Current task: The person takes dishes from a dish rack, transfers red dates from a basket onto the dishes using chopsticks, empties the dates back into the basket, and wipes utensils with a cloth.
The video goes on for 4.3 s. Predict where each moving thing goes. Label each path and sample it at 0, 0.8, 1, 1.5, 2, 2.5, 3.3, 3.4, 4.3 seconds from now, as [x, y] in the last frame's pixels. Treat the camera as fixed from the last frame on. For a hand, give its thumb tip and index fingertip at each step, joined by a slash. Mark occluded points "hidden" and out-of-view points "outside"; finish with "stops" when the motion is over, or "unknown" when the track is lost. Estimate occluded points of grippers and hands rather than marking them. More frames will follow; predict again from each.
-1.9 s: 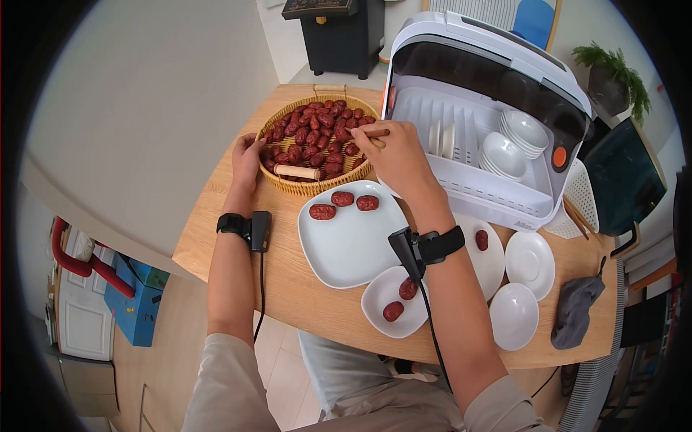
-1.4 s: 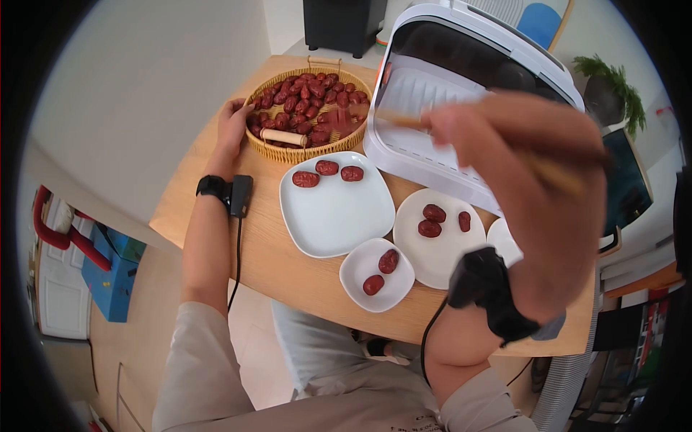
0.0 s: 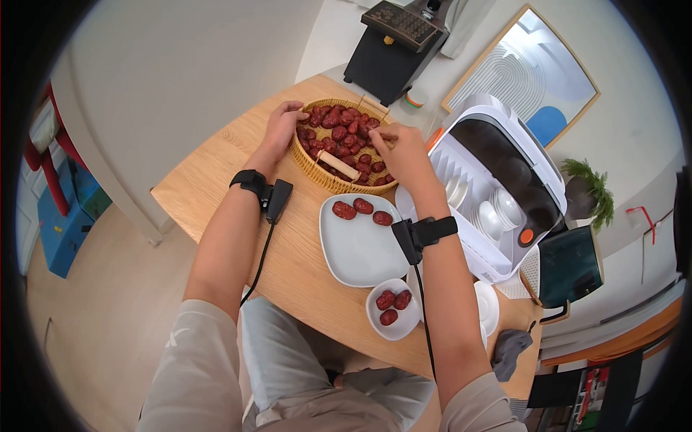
pair of wooden chopsticks: [381, 135] [503, 371] [498, 367] [500, 310] [397, 148] [391, 139] [405, 149] [437, 170] [509, 293]
red date: hidden hidden hidden hidden hidden hidden [359, 131] [377, 136] [469, 323]
left hand: [304, 115]/[304, 104] [297, 103]/[296, 102] [294, 106]/[291, 104] [295, 102]/[294, 103] [306, 100]/[306, 103] [306, 105]/[304, 105] stops
right hand: [372, 131]/[374, 132] [515, 379]/[510, 376] [510, 374]/[505, 370] [525, 326]/[515, 320] [394, 139]/[391, 151] [387, 131]/[386, 140] [403, 144]/[401, 147] [440, 171]/[437, 168] [540, 305]/[526, 302]

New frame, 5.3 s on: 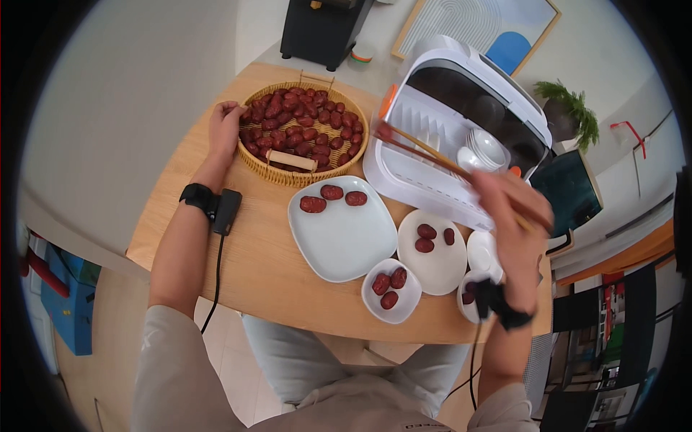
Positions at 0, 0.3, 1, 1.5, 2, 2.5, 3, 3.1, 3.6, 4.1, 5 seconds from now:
pair of wooden chopsticks: [460, 171] [530, 320] [451, 186] [358, 118] [423, 175] [521, 285] [438, 162] [399, 138] [357, 105] [528, 264] [457, 225]
red date: [384, 131] [490, 280] hidden hidden hidden [477, 296] stops
red date: hidden hidden hidden hidden [354, 119] [485, 254] [482, 249] stops
red date: hidden hidden hidden hidden hidden hidden hidden hidden hidden [486, 218] [493, 253]
right hand: [484, 186]/[476, 178] [549, 330]/[541, 326] [481, 192]/[471, 195] [349, 112]/[357, 118] [437, 188]/[434, 174] [532, 289]/[525, 290] [457, 164]/[450, 168] [402, 136]/[401, 142] [344, 98]/[351, 107] [555, 276]/[543, 271] [481, 234]/[474, 226]

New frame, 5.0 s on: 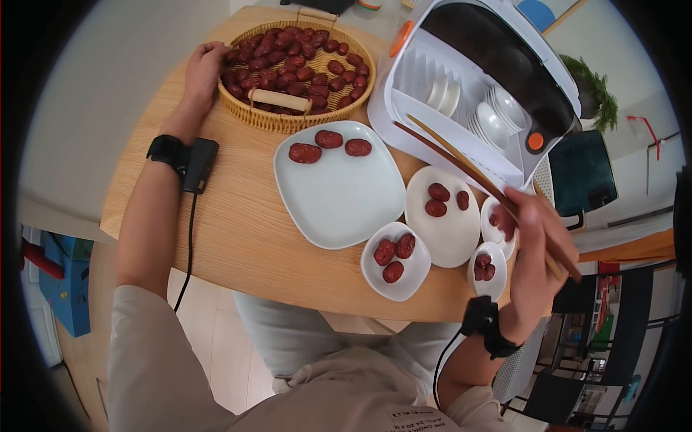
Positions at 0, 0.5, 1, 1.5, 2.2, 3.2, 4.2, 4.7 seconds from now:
pair of wooden chopsticks: [492, 189] [378, 85] [517, 176] [535, 280] [468, 153] [423, 82] [362, 75] [412, 70]
red date: hidden hidden [432, 89] [504, 235] hidden [523, 221] stops
right hand: [522, 206]/[512, 193] [363, 79]/[363, 83] [545, 207]/[540, 188] [542, 284]/[537, 281] [481, 154]/[474, 149] [406, 77]/[407, 84] [353, 71]/[349, 79] [401, 68]/[397, 66]

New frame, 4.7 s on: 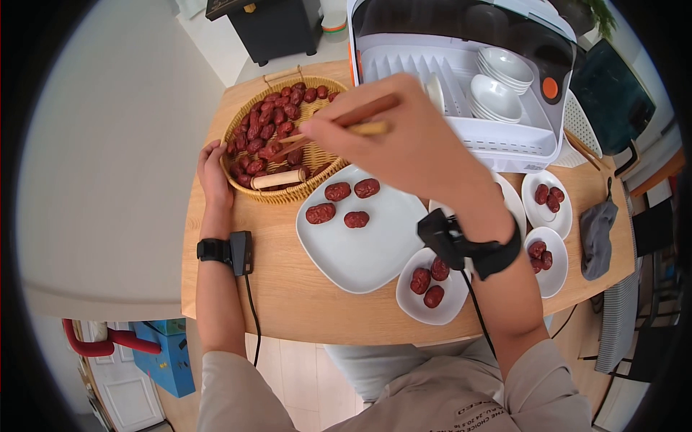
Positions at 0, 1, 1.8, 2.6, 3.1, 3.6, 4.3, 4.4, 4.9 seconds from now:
pair of wooden chopsticks: [333, 127] [354, 112] [347, 115] [351, 123] [547, 179] [515, 149] [325, 134] [320, 134] [335, 123]
red date: [268, 152] [346, 245] stops
red date: hidden [312, 138] [312, 138] [313, 138] [423, 166] [450, 201] stops
right hand: [316, 137]/[321, 130] [331, 115]/[354, 122] [334, 114]/[341, 118] [328, 123]/[342, 125] [548, 187]/[533, 171] [493, 140]/[497, 153] [301, 141]/[314, 142] [297, 142]/[307, 140] [311, 131]/[323, 130]

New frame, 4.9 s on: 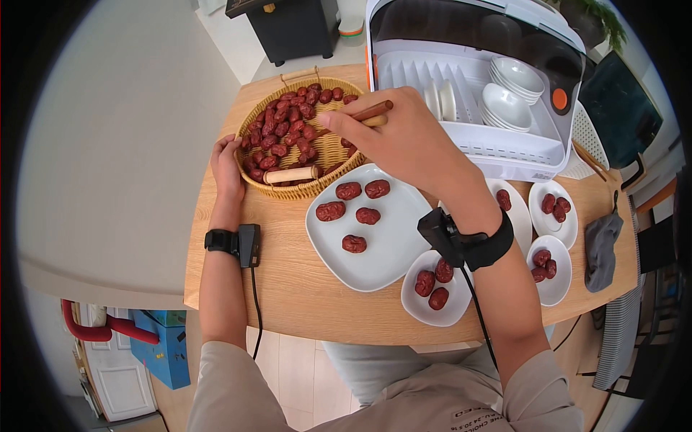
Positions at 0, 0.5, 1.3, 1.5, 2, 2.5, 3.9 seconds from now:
pair of wooden chopsticks: [351, 121] [370, 114] [553, 167] [472, 99] [309, 88] [318, 88] [599, 231]
red date: hidden [321, 125] [497, 205] stops
right hand: [328, 127]/[339, 127] [357, 117]/[362, 114] [542, 163]/[549, 160] [453, 101]/[456, 99] [287, 96]/[310, 97] [300, 94]/[320, 96] [611, 238]/[608, 233]

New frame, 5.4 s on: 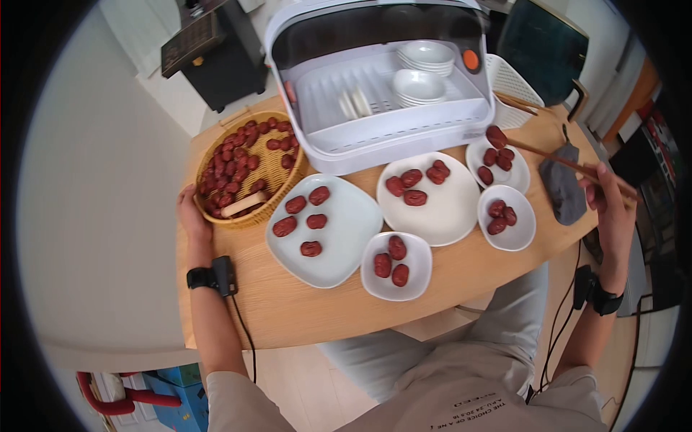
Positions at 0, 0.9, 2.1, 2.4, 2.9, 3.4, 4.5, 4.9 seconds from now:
pair of wooden chopsticks: [568, 163] [582, 224] [483, 226] [529, 242] [596, 262] [524, 281] [537, 297] [547, 338]
gray cloth: [563, 184] [563, 184] [572, 186] [615, 250] [566, 280] [605, 238] [536, 289] [516, 295]
red date: [496, 136] [508, 153] stops
left hand: [192, 185]/[193, 183] [149, 210]/[154, 202] [501, 270]/[494, 247] [532, 288]/[529, 263] [553, 314]/[567, 283] [542, 302]/[542, 293] [561, 302]/[551, 295] [564, 306]/[555, 305]
right hand: [600, 164]/[585, 165] [622, 230]/[609, 230] [591, 221]/[590, 213] [631, 242]/[623, 240] [590, 280]/[581, 276] [630, 242]/[616, 227] [547, 323]/[556, 300] [532, 327]/[539, 292]

